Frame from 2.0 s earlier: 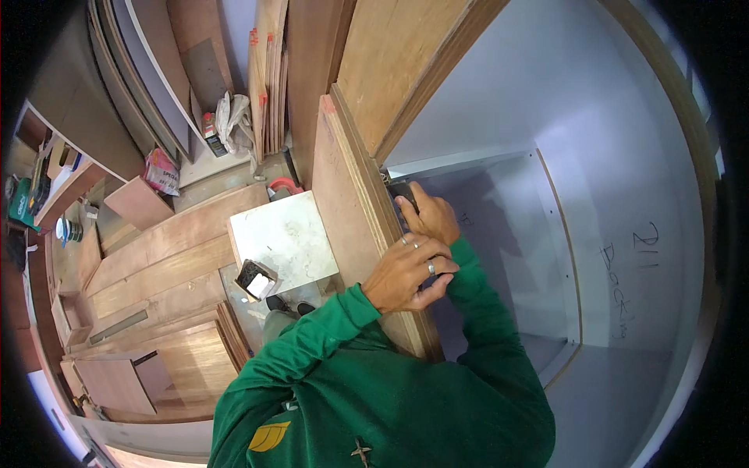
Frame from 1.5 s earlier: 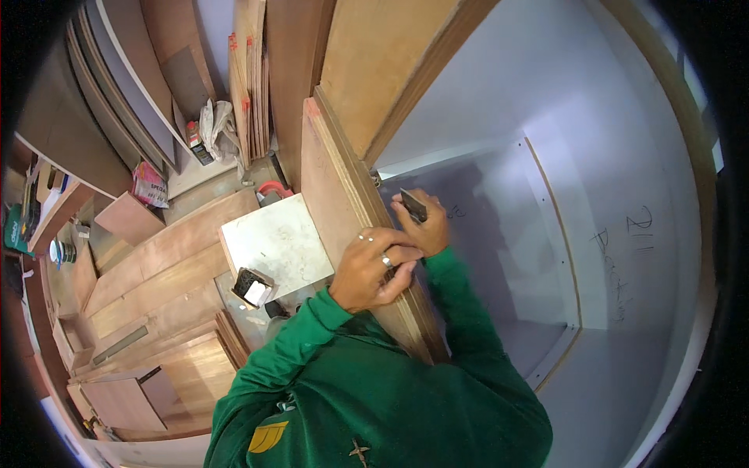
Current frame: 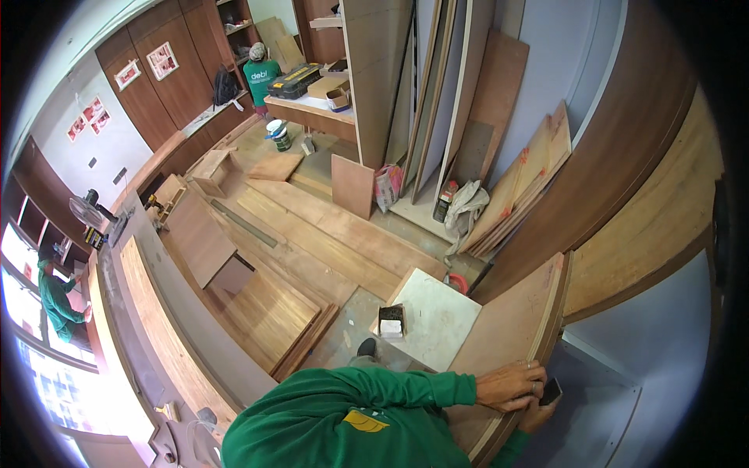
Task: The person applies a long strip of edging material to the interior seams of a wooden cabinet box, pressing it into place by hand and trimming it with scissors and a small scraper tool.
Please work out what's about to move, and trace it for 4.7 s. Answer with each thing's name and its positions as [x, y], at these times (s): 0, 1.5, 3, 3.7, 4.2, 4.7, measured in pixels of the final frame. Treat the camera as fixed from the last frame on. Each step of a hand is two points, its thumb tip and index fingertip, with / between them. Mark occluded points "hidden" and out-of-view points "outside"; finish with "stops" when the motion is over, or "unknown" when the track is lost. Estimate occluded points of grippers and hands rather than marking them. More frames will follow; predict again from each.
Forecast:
scraper with dark blade and pale wooden handle: [549, 393] [566, 375] [558, 352] stops
left hand: [529, 401]/[536, 396] [562, 342]/[565, 336] [550, 386]/[559, 361] [548, 382]/[559, 359] stops
right hand: [539, 389]/[552, 383] [557, 373]/[566, 365] [544, 365]/[563, 356] stops

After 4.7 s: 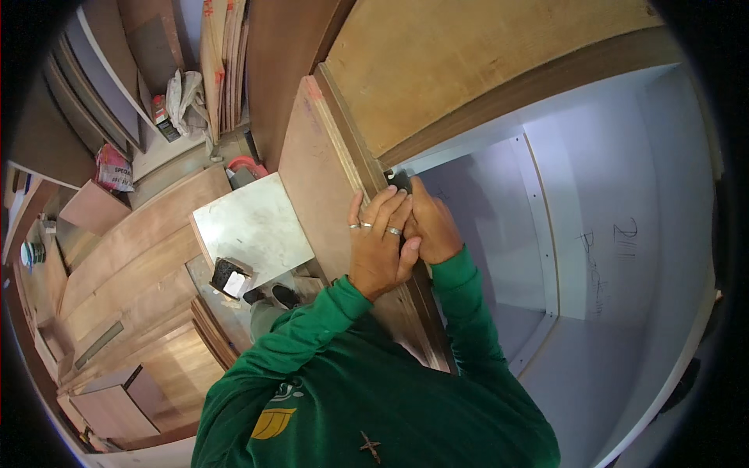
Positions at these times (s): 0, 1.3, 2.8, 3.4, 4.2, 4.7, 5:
left hand: [419, 237]/[409, 201] [409, 233]/[410, 198] [403, 228]/[411, 203] stops
right hand: [403, 212]/[410, 182] [403, 206]/[412, 196] [413, 204]/[424, 198] stops

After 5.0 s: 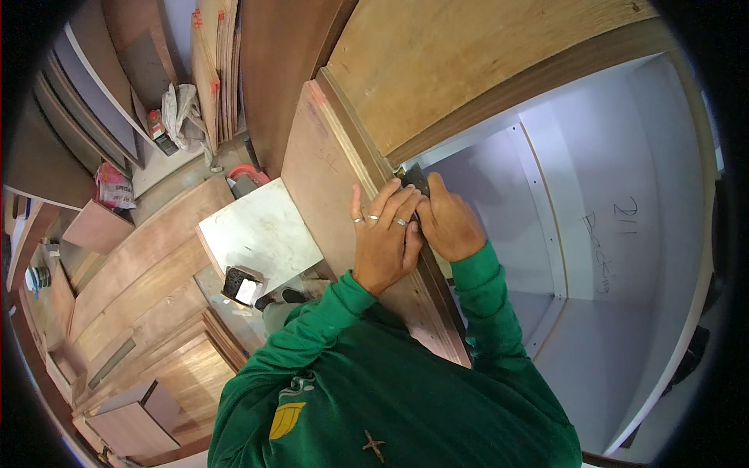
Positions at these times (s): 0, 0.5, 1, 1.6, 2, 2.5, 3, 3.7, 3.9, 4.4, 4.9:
scraper with dark blade and pale wooden handle: [417, 184] [412, 174] [409, 177] [445, 229] [446, 212] [455, 177] [471, 194] [436, 160] [432, 156] [441, 146] [447, 141]
left hand: [411, 224]/[417, 196] [408, 218]/[414, 189] [382, 222]/[387, 196] [386, 174]/[373, 166] [353, 180]/[345, 179] [293, 244]/[285, 251] [287, 233]/[289, 231] [426, 221]/[440, 204] [421, 213]/[435, 193] [420, 208]/[428, 193] [421, 201]/[425, 185]
right hand: [422, 197]/[432, 192] [420, 190]/[427, 180] [416, 186]/[423, 177] [445, 219]/[448, 213] [459, 186]/[445, 187] [485, 145]/[462, 148] [492, 158]/[472, 166] [450, 152]/[431, 156] [450, 148]/[432, 148] [444, 140]/[436, 139] [448, 137]/[444, 138]

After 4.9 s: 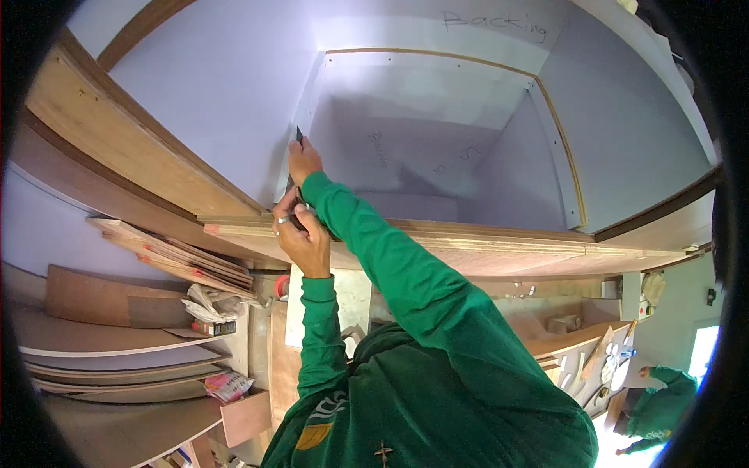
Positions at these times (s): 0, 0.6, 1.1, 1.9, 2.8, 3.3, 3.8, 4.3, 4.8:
scraper with dark blade and pale wooden handle: [298, 140] [297, 138] [303, 128] [332, 131] [413, 164] [350, 94] [329, 125] [317, 145] [297, 164]
left hand: [299, 207]/[293, 195] [295, 210]/[294, 192] [301, 206]/[300, 190] [276, 218]/[288, 219] [316, 200]/[314, 188] [310, 212]/[323, 225] [352, 180]/[348, 172] [376, 197]/[377, 185] [371, 222]/[366, 210]
right hand: [291, 141]/[299, 138] [291, 139]/[299, 134] [299, 128]/[303, 127] [314, 114]/[314, 112] [404, 192]/[380, 153] [333, 95]/[332, 99] [304, 119]/[302, 111] [304, 160]/[298, 135] [283, 199]/[276, 162]

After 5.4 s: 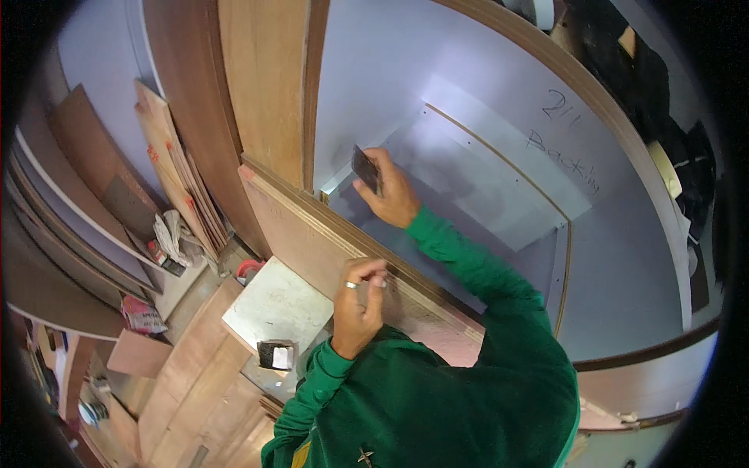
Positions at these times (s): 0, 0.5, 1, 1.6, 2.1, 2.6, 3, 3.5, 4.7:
scraper with dark blade and pale wooden handle: [367, 173] [390, 301] [452, 405] outside outside stops
left hand: [373, 276]/[377, 262] [357, 290]/[351, 257] [425, 368]/[439, 348] [460, 390]/[467, 378] [487, 441]/[492, 432] [490, 466]/[497, 460] [491, 464]/[498, 457] outside [553, 451]/[553, 448]
right hand: [354, 186]/[362, 158] [364, 305]/[387, 273] [439, 391]/[457, 388] [389, 457]/[384, 466] outside outside outside outside outside

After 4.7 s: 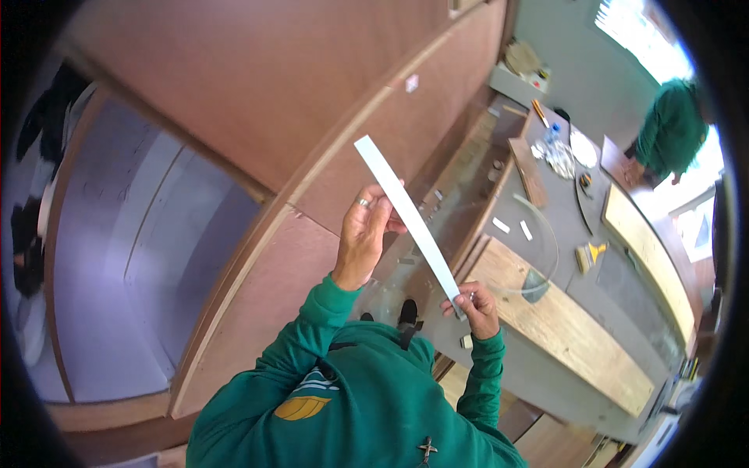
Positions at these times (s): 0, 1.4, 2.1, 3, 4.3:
long white edging strip: [411, 220] [261, 253] [232, 214] [230, 171] [249, 178]
left hand: [385, 200]/[399, 186] [181, 197]/[184, 193] [186, 167]/[193, 163] [198, 137]/[202, 143] [198, 136]/[203, 139]
right hand: [458, 297]/[456, 293] [319, 284]/[309, 268] [291, 273]/[283, 243] [239, 207]/[230, 191] [240, 204]/[236, 189]

